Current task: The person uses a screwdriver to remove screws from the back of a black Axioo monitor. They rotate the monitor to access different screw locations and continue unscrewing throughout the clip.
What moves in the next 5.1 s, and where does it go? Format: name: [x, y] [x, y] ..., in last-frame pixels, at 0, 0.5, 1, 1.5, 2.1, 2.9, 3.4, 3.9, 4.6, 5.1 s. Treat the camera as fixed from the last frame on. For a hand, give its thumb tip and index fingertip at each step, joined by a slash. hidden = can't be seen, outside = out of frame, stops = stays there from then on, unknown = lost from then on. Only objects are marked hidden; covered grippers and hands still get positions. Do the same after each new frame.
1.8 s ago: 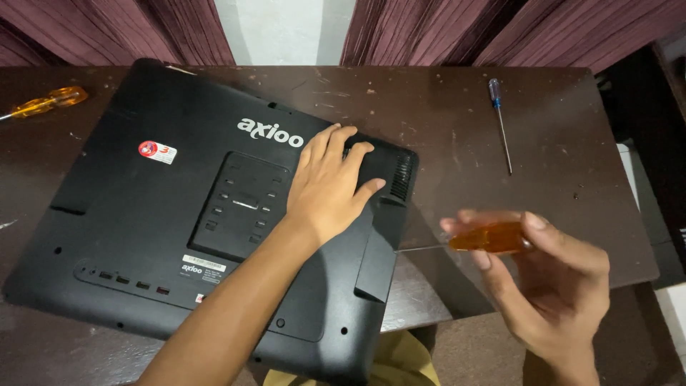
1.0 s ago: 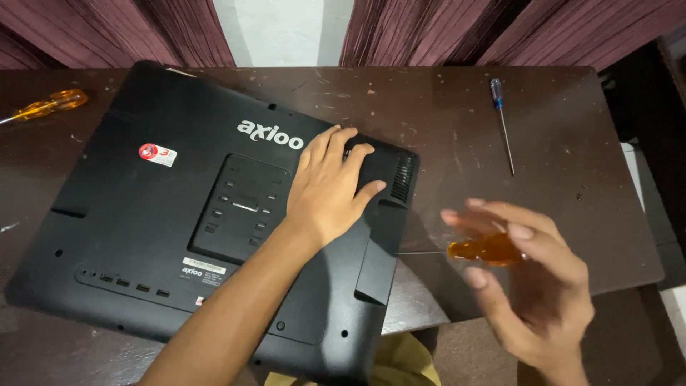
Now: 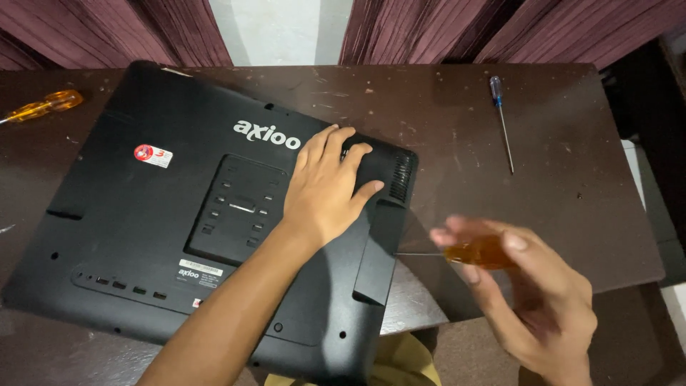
orange-handled screwdriver: [472, 253] [469, 255] [470, 257] [471, 262] [471, 261] [469, 255] [466, 266] [466, 271] [465, 254] [466, 257]
right hand: [470, 272]/[505, 237] [465, 276]/[512, 244] [458, 273]/[517, 241] [452, 279]/[511, 242] [446, 275]/[501, 236] [466, 273]/[512, 234] [459, 279]/[497, 249] [454, 286]/[499, 255] [446, 274]/[495, 240] [449, 274]/[491, 238]

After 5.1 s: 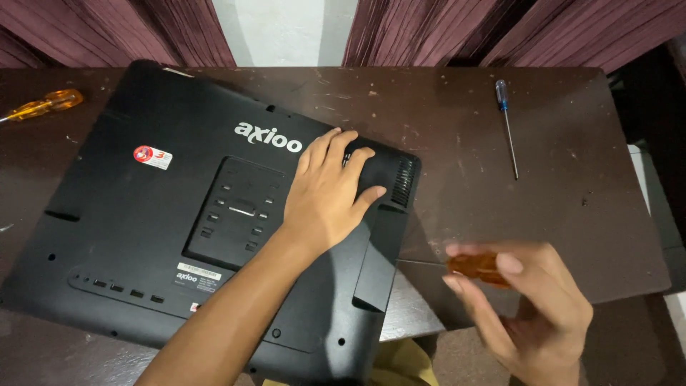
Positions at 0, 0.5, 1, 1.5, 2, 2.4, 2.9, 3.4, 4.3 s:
black Axioo monitor: [217, 223] [215, 223] [213, 224] [218, 218] [222, 220] [227, 223] [232, 221] [246, 212] [221, 192]
orange-handled screwdriver: [472, 267] [476, 266] [456, 267] [512, 233] [450, 171] [396, 188] [380, 149] [422, 186] [639, 279]
left hand: [382, 187]/[369, 156] [381, 187]/[369, 155] [381, 188]/[369, 155] [379, 178]/[370, 148] [273, 326]/[201, 312] [261, 326]/[190, 299] [269, 320]/[194, 297] [225, 307]/[170, 255] unknown
right hand: [453, 283]/[498, 249] [463, 282]/[495, 240] [454, 278]/[465, 251] [483, 252]/[564, 198] [441, 187]/[452, 186] [395, 201]/[406, 184] [377, 164]/[389, 147] [416, 202]/[432, 203] [615, 279]/[653, 268]

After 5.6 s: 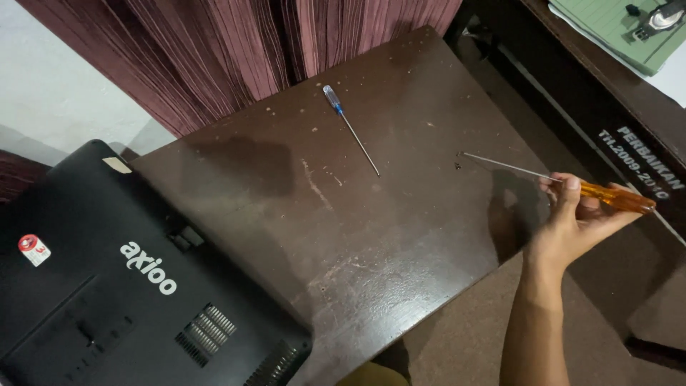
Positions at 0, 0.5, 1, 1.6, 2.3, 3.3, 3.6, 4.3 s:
orange-handled screwdriver: [579, 188] [567, 191] [484, 230] [472, 250] [492, 275] [450, 285] [444, 280] [474, 271]
small dark screw: [462, 153] [428, 163] [351, 234] [339, 268] [335, 275] hidden hidden [335, 295]
right hand: [579, 178]/[620, 185] [568, 182]/[600, 188] [501, 229]/[524, 215] [489, 248]/[508, 233] [499, 280]/[546, 261] [461, 297]/[489, 279] [456, 292]/[477, 271] [484, 279]/[511, 248]

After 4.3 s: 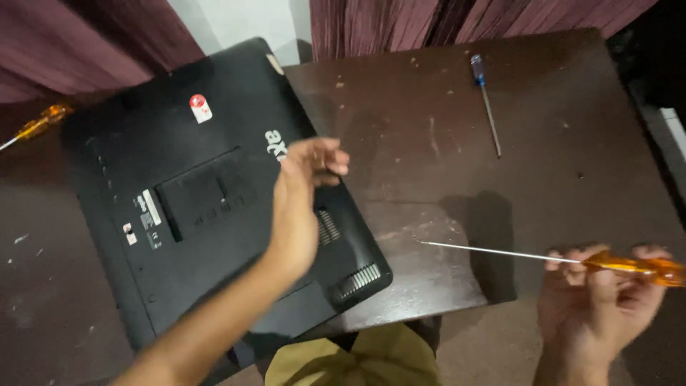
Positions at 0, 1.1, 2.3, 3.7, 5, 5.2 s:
orange-handled screwdriver: [584, 263] [541, 277] [504, 290] [447, 287] [449, 286] [451, 300]
small dark screw: [421, 242] [387, 275] hidden hidden hidden hidden
left hand: [287, 163]/[335, 149] [334, 162]/[356, 168] stops
right hand: [597, 272]/[637, 253] [512, 286]/[565, 251] [474, 310]/[518, 263] [426, 293]/[498, 276] [455, 307]/[509, 279] [422, 314]/[496, 287]

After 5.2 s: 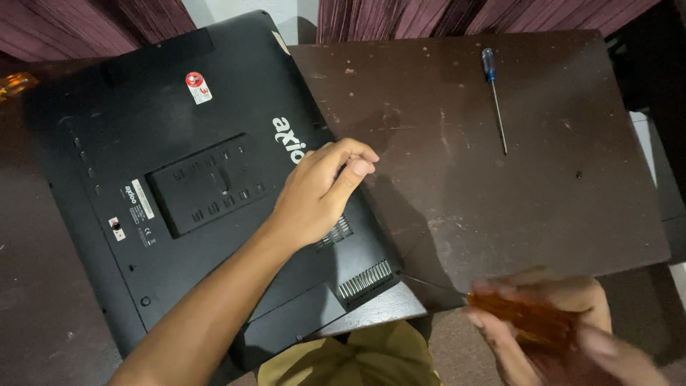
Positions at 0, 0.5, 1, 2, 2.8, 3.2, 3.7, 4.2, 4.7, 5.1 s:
orange-handled screwdriver: [502, 309] [492, 311] [485, 315] [491, 303] [485, 309] [485, 309] [496, 296] [493, 302] [489, 296] [488, 293]
right hand: [460, 320]/[566, 301] [459, 319]/[544, 305] [456, 324]/[529, 312] [473, 326]/[540, 307] [481, 316]/[504, 305] [531, 318]/[489, 291] [489, 318]/[556, 288] [519, 319]/[501, 299] [542, 317]/[497, 289] [480, 314]/[541, 294]

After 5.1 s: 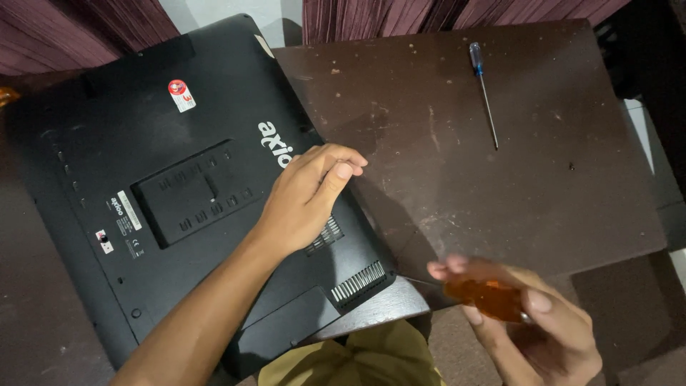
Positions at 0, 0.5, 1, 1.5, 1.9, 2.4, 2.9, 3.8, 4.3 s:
black Axioo monitor: [202, 208] [200, 208] [202, 206] [203, 206] [202, 209] [202, 210] [201, 214] [203, 222] [231, 204]
orange-handled screwdriver: [474, 294] [478, 298] [477, 293] [479, 303] [475, 311] [468, 313] [469, 310] [503, 264] [347, 296]
left hand: [346, 161]/[365, 167] [346, 161]/[364, 167] [347, 161]/[365, 166] [347, 161]/[364, 167] [348, 161]/[365, 168] [349, 162]/[366, 168] [347, 161]/[365, 167] [359, 263]/[327, 226] unknown
right hand: [469, 315]/[524, 294] [464, 318]/[517, 311] [470, 308]/[539, 297] [486, 320]/[539, 311] [475, 334]/[507, 313] [495, 323]/[445, 300] [461, 329]/[482, 296] [480, 272]/[486, 223] [336, 297]/[366, 282]

